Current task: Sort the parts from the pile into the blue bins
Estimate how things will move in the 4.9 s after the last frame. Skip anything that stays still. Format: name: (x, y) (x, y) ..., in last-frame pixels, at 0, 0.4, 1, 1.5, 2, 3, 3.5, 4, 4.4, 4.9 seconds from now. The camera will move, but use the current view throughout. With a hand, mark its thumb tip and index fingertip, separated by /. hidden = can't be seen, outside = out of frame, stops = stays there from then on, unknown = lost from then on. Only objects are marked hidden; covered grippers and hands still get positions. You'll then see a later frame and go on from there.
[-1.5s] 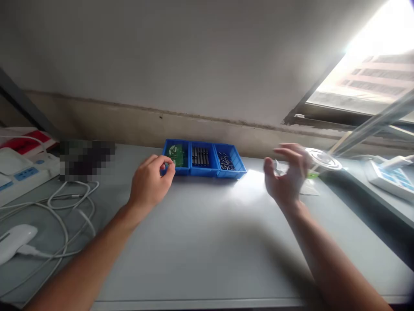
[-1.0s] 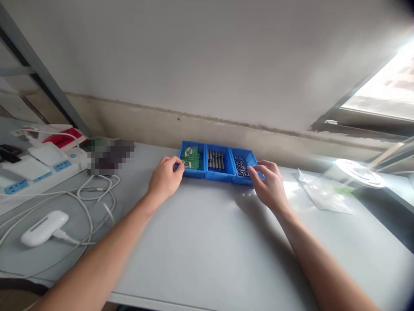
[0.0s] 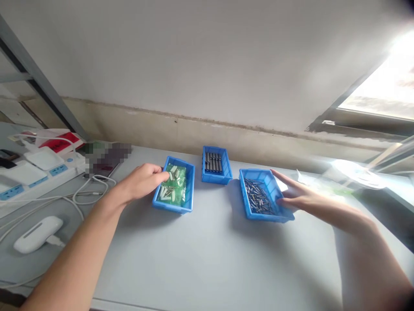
blue plastic bin: (175, 186) (182, 204) (193, 209) (193, 206) (192, 208) (193, 208) (202, 208) (211, 208) (212, 210) (208, 205)
blue plastic bin: (265, 195) (266, 210) (250, 209) (248, 207) (254, 211) (254, 217) (252, 216) (242, 209) (243, 209) (248, 207)
left hand: (168, 177)/(157, 182) (177, 189)/(167, 180) (205, 191)/(189, 188) (204, 187)/(190, 185) (201, 188)/(192, 184) (184, 253)/(195, 186) (195, 249)/(202, 186) (206, 253)/(215, 186) (206, 254)/(217, 185) (200, 246)/(214, 183)
right hand: (276, 199)/(270, 172) (282, 217)/(267, 175) (254, 213)/(249, 171) (247, 200)/(249, 177) (252, 204)/(245, 181) (275, 257)/(247, 189) (267, 255)/(241, 190) (251, 258)/(233, 188) (245, 251)/(235, 188) (251, 248)/(239, 187)

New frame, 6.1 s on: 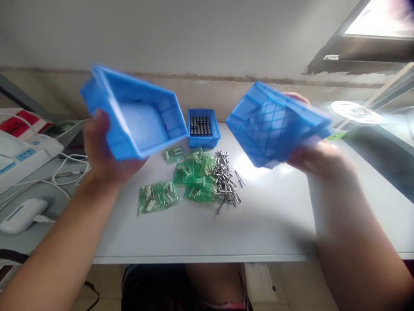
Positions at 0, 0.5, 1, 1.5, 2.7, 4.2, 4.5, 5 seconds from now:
blue plastic bin: (156, 137) (135, 121) (134, 123) (145, 130) (157, 132) (170, 124) stops
blue plastic bin: (275, 125) (274, 112) (264, 118) (262, 119) (256, 118) (235, 127) (236, 122) (236, 122)
right hand: (281, 150)/(268, 98) (281, 118)/(270, 84) (309, 111)/(268, 92) (295, 97)/(271, 96) (281, 107)/(277, 110) (244, 125)/(250, 120) (236, 131)/(240, 121) (223, 143)/(220, 145)

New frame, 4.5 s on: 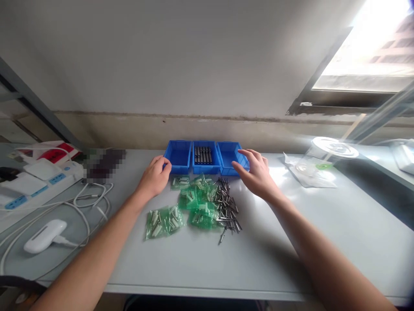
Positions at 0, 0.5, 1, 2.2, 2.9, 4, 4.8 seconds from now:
blue plastic bin: (205, 156) (205, 156) (205, 156) (206, 147) (216, 169) (266, 202) (268, 199)
left hand: (170, 163)/(170, 167) (175, 163)/(175, 161) (192, 181)/(196, 180) (196, 179)/(187, 152) (207, 195)/(194, 187) (199, 201)/(206, 189) (200, 202)/(208, 190)
right hand: (233, 162)/(236, 152) (222, 172)/(219, 174) (217, 173)/(212, 163) (216, 162)/(213, 161) (230, 159)/(230, 150) (258, 185)/(262, 169) (259, 226)/(285, 202)

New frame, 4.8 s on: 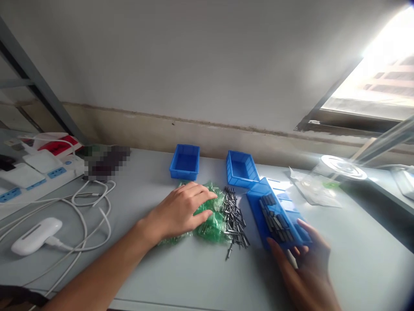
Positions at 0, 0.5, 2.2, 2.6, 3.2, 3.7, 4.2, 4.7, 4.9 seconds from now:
blue plastic bin: (278, 214) (279, 214) (282, 212) (294, 212) (234, 161) (217, 156) (214, 164) stops
left hand: (209, 212)/(217, 199) (208, 208)/(214, 197) (247, 294)/(255, 275) (248, 288)/(255, 267) (241, 194)/(234, 189) (212, 170)/(214, 170) (205, 172)/(208, 174) (204, 175)/(209, 171) (203, 178)/(204, 164)
right hand: (269, 243)/(296, 219) (270, 243)/(295, 227) (277, 240)/(293, 225) (282, 237)/(304, 231) (249, 180)/(262, 177) (240, 174)/(241, 168) (241, 176)/(242, 178) (239, 177)/(239, 177) (239, 177)/(237, 177)

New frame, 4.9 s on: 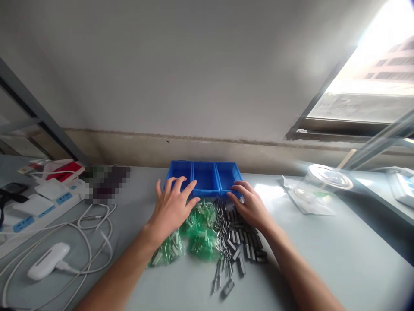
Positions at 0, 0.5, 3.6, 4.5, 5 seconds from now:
left hand: (196, 196)/(196, 181) (203, 203)/(197, 185) (202, 244)/(207, 238) (208, 213)/(212, 218) (201, 204)/(202, 209)
right hand: (230, 192)/(230, 190) (228, 192)/(231, 181) (218, 234)/(210, 228) (174, 260)/(172, 231) (219, 276)/(213, 267)

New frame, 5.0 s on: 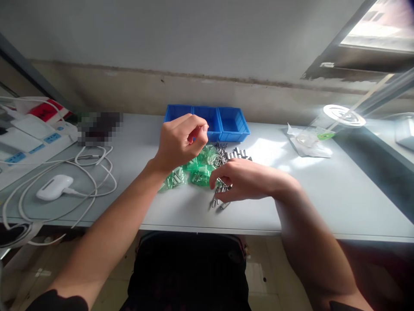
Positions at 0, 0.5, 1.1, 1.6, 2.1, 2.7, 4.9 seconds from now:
right hand: (220, 195)/(213, 190) (216, 195)/(212, 199) (215, 206)/(213, 200) (221, 197)/(215, 199) (216, 190)/(212, 196) (222, 191)/(215, 194) (224, 144)/(228, 138)

